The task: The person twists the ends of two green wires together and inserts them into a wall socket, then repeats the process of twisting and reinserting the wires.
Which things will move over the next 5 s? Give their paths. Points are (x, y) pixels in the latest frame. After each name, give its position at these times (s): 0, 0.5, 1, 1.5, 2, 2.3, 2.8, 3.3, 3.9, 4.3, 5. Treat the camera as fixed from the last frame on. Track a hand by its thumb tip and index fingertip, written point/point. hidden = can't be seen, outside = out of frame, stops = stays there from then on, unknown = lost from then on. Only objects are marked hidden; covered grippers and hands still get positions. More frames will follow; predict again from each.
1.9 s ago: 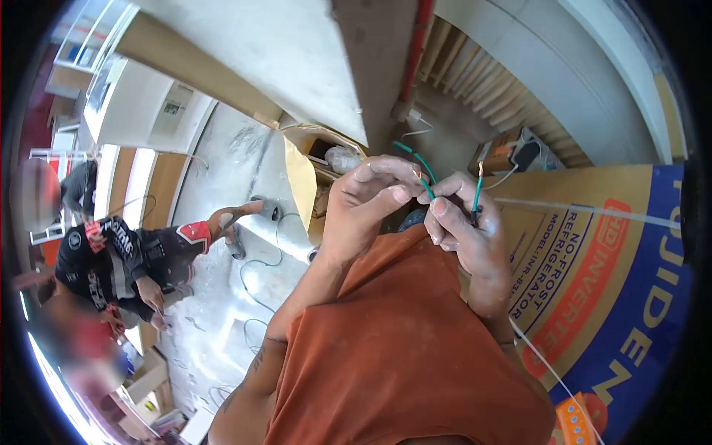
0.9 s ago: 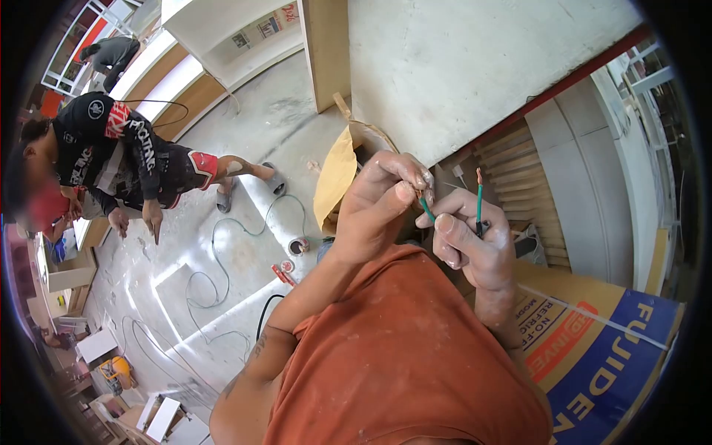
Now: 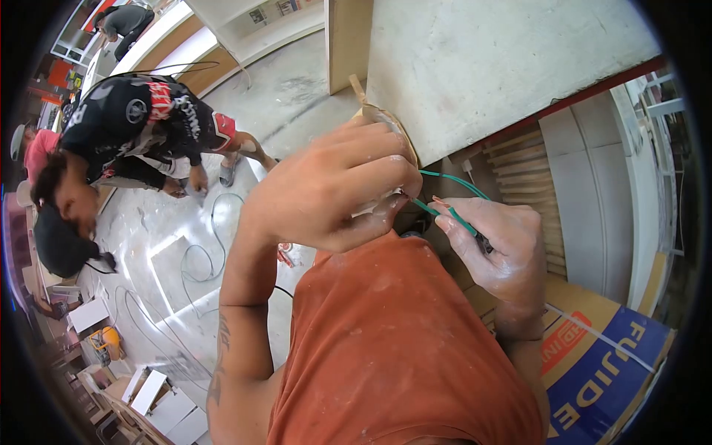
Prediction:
pair of green wires: (469, 228) (446, 242) (456, 226) (460, 219) (463, 212) (466, 208) (469, 199) (468, 209) (470, 223) (484, 217) (477, 211)
left hand: (386, 200)/(408, 190) (371, 218)/(380, 203) (360, 240)/(369, 234) (366, 245)/(377, 240) (392, 243)/(397, 239) (403, 237)/(408, 237) (405, 217)/(408, 215) (390, 221)/(399, 216) (382, 233)/(400, 226) (388, 235)/(403, 227) (399, 227)/(413, 221)
right hand: (448, 222)/(447, 207) (439, 233)/(426, 216) (421, 235)/(417, 230) (425, 233)/(420, 231) (427, 227)/(425, 228) (429, 223)/(427, 220) (440, 206)/(431, 204) (438, 213)/(429, 211) (438, 231)/(434, 225) (446, 224)/(440, 220) (448, 223)/(442, 214)

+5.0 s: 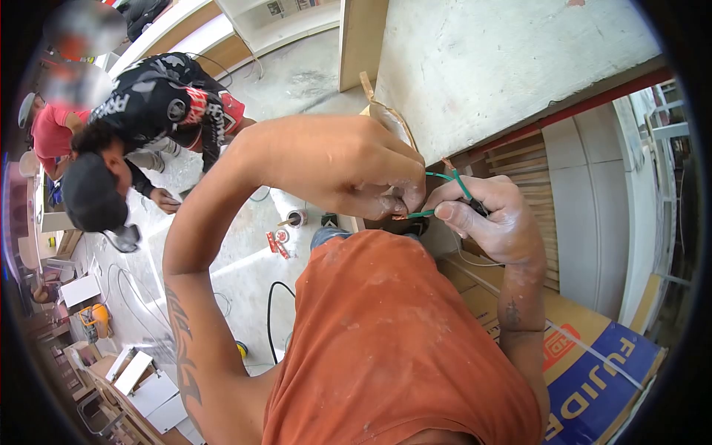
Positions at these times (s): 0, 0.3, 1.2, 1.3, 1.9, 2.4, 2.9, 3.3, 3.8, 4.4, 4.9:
pair of green wires: (468, 197) (465, 198) (450, 215) (450, 217) (452, 222) (454, 215) (457, 208) (437, 228) (420, 248) (415, 229) (407, 216)
left hand: (390, 205)/(405, 200) (387, 212)/(406, 208) (368, 241)/(386, 236) (368, 245)/(387, 241) (369, 263)/(382, 240) (367, 236)/(377, 227) (386, 217)/(395, 203) (384, 206)/(382, 204) (373, 208)/(372, 206) (361, 204)/(365, 210) (350, 233)/(346, 222)
right hand: (439, 209)/(435, 200) (436, 212)/(432, 205) (422, 235)/(416, 233) (422, 236)/(415, 233) (421, 241)/(414, 231) (420, 228)/(416, 228) (428, 209)/(423, 203) (438, 221)/(421, 201) (430, 233)/(418, 210) (423, 220)/(404, 201) (391, 217)/(392, 214)

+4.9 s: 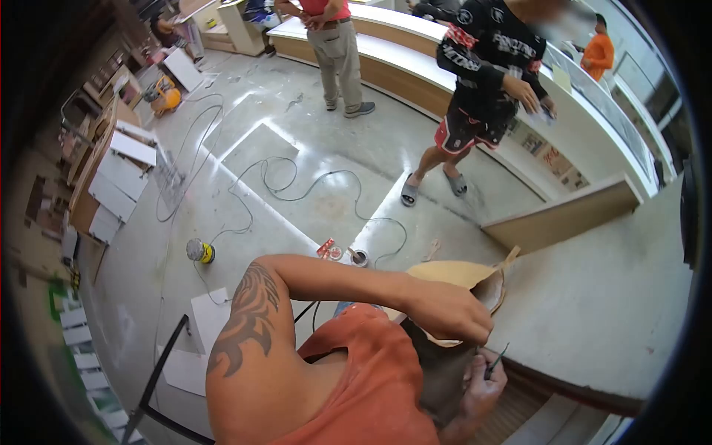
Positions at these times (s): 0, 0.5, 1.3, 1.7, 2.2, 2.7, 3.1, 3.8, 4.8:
pair of green wires: (492, 366) (483, 375) (467, 369) (451, 374) (448, 377) (491, 402) (493, 400) (491, 405) (469, 430)
left hand: (468, 345)/(471, 338) (456, 352)/(453, 348) (443, 342)/(449, 332) (426, 355)/(414, 351) (441, 357)/(444, 359) (493, 375)/(498, 375) (501, 370)/(505, 371) (500, 374)/(504, 375) (486, 408)/(484, 411)
right hand: (478, 357)/(475, 355) (470, 361)/(471, 353) (456, 355)/(452, 350) (450, 361)/(452, 358) (450, 374)/(449, 380) (492, 386)/(493, 389) (495, 384)/(497, 386) (494, 388)/(492, 390) (477, 417)/(470, 417)

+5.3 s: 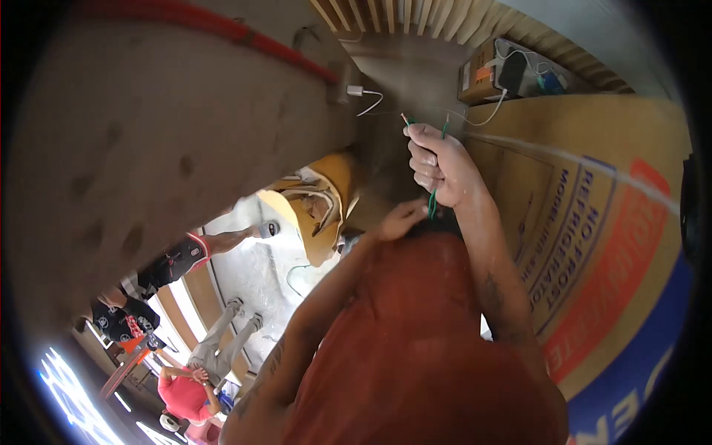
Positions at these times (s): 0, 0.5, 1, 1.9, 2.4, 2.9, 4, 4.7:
pair of green wires: (433, 200) (374, 73) (365, 76) (363, 81) (361, 81) (362, 77) stops
left hand: (428, 208)/(433, 207) (417, 126)/(423, 134) (414, 122)/(422, 124) (422, 125)/(418, 120) (424, 125)/(421, 122) (414, 120)/(422, 125) (409, 125)/(419, 131) (405, 128)/(413, 136)
right hand: (414, 130)/(412, 134) (367, 76)/(371, 77) (361, 77)/(364, 80) (361, 78)/(363, 78) (360, 79)/(362, 77) (361, 76)/(363, 78) stops

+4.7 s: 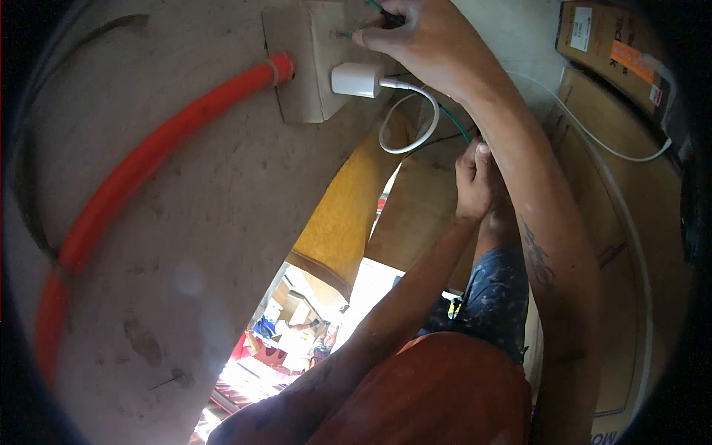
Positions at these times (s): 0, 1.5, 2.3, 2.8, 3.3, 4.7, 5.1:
pair of green wires: (385, 14) (376, 18) (375, 11) (373, 17) (383, 20) (355, 34) (351, 36)
left hand: (481, 145)/(493, 156) (482, 144)/(488, 166) (478, 146)/(493, 147) (473, 154)/(489, 154) (484, 146)/(497, 150) (488, 151)/(501, 147) (496, 151)/(507, 152)
right hand: (366, 29)/(378, 29) (359, 28)/(366, 28) (361, 19)/(370, 18) (359, 26)/(373, 29) outside (372, 31)/(363, 24) (370, 34)/(365, 26)

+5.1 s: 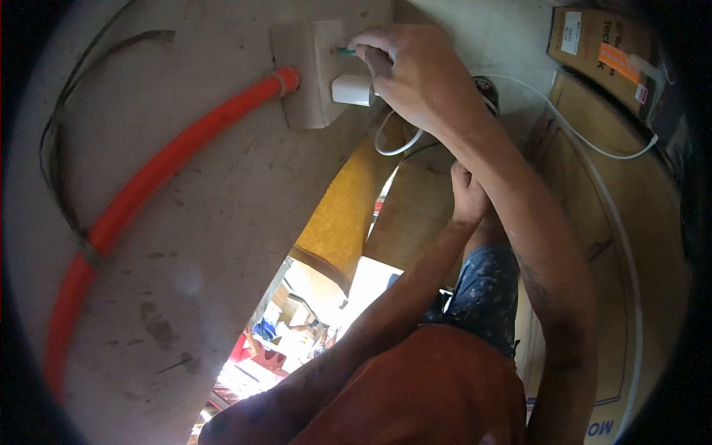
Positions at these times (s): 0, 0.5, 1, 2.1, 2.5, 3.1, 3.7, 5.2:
pair of green wires: (348, 51) (352, 51) (343, 48) (462, 88) (407, 75) (437, 105) (441, 113) (362, 47)
left hand: (482, 153)/(493, 154) (470, 155)/(486, 154) (479, 154)/(491, 154) (483, 160)/(479, 144) (469, 156)/(483, 154) (480, 151)/(487, 145) (479, 147)/(488, 140) (396, 317)/(399, 308)
right hand: (365, 52)/(360, 44) (367, 54)/(360, 45) (356, 49)/(361, 45) (348, 52)/(351, 44) (404, 23)/(404, 25) (364, 44)/(372, 43) (356, 42)/(362, 45) (353, 42)/(370, 44)

